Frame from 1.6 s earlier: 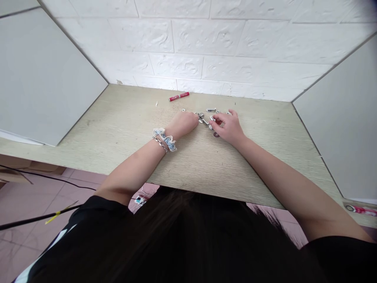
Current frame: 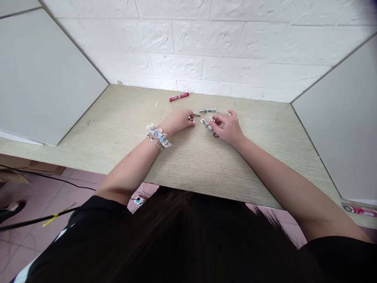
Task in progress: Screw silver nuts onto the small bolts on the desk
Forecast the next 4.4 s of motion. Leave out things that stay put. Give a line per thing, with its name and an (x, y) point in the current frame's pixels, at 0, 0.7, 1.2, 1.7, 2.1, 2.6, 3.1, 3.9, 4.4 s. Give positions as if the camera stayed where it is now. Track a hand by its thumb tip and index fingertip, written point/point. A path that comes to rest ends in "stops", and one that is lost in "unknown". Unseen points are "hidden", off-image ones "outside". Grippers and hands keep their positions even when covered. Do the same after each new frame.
small silver bolt: (212, 119) (212, 120) (212, 120) (212, 119) (212, 119) (212, 120) (218, 114) (210, 120) (210, 121)
flat silver washer: hidden (200, 125) (201, 124) (200, 125) (200, 125) (199, 126) (202, 123) (209, 115) (210, 117)
left hand: (193, 125)/(192, 121) (188, 125)/(191, 128) (203, 125)/(198, 123) (201, 127)/(197, 125) (199, 126)/(200, 124) (198, 129)/(197, 127) (202, 123)/(198, 126) (208, 114)/(209, 121) (209, 117)/(211, 120)
right hand: (209, 121)/(210, 123) (208, 121)/(210, 123) (209, 122)/(210, 123) (208, 122)/(210, 124) (208, 121)/(210, 124) (208, 121)/(209, 123) (215, 115)/(217, 121) (207, 123)/(212, 129) (206, 123)/(210, 129)

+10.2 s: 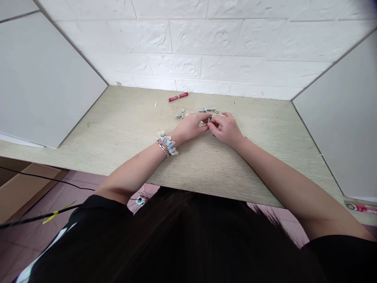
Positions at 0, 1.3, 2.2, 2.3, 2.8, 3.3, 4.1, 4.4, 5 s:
left hand: (207, 126)/(213, 118) (208, 126)/(217, 118) (206, 127)/(214, 122) (206, 127)/(214, 122) (206, 127)/(214, 121) (206, 127)/(212, 125) stops

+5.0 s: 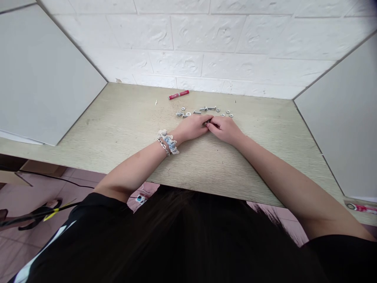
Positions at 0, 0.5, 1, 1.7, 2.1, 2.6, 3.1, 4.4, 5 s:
small silver bolt: (209, 122) (209, 121) (209, 120) (212, 115) (214, 115) (217, 120) stops
left hand: (207, 126)/(213, 123) (206, 126)/(213, 122) (207, 124)/(215, 117) (210, 119)/(214, 110) (211, 119)/(214, 112) (215, 124)/(218, 117) (215, 124)/(217, 119) (215, 125)/(211, 125) (215, 126)/(212, 124)
right hand: (208, 125)/(210, 130) (208, 124)/(212, 130) (209, 123)/(212, 128) (213, 118)/(214, 121) (216, 115)/(217, 120) (219, 113)/(219, 122) (215, 116)/(210, 123) (216, 115)/(213, 127) (216, 115)/(211, 127)

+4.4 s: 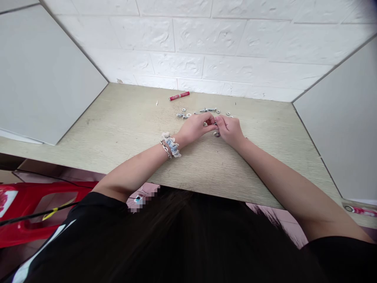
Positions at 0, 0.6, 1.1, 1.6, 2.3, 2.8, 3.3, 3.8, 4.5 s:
left hand: (215, 127)/(212, 127) (216, 127)/(213, 126) (211, 128)/(211, 127) (210, 119)/(212, 119) (212, 114)/(210, 118) stops
right hand: (217, 116)/(213, 128) (216, 116)/(211, 128) (212, 119)/(209, 130) (206, 125)/(210, 127) (209, 123)/(210, 118) (209, 123)/(209, 120) (207, 123)/(209, 120) (206, 125)/(209, 117) (211, 121)/(213, 126)

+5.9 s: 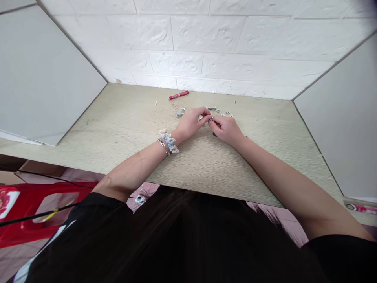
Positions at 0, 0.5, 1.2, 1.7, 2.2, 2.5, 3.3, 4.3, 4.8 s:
left hand: (209, 116)/(210, 119) (207, 118)/(210, 120) (208, 118)/(210, 120) (208, 117)/(210, 120) (208, 115)/(211, 114) (208, 116)/(211, 114) (209, 120)/(212, 124) (205, 118)/(204, 119) (203, 125)/(203, 124)
right hand: (209, 123)/(217, 129) (208, 124)/(216, 130) (209, 124)/(217, 129) (208, 123)/(215, 125) (206, 124)/(210, 123) (206, 125)/(210, 125) (208, 125)/(213, 131) (213, 119)/(210, 124) (217, 119)/(212, 122)

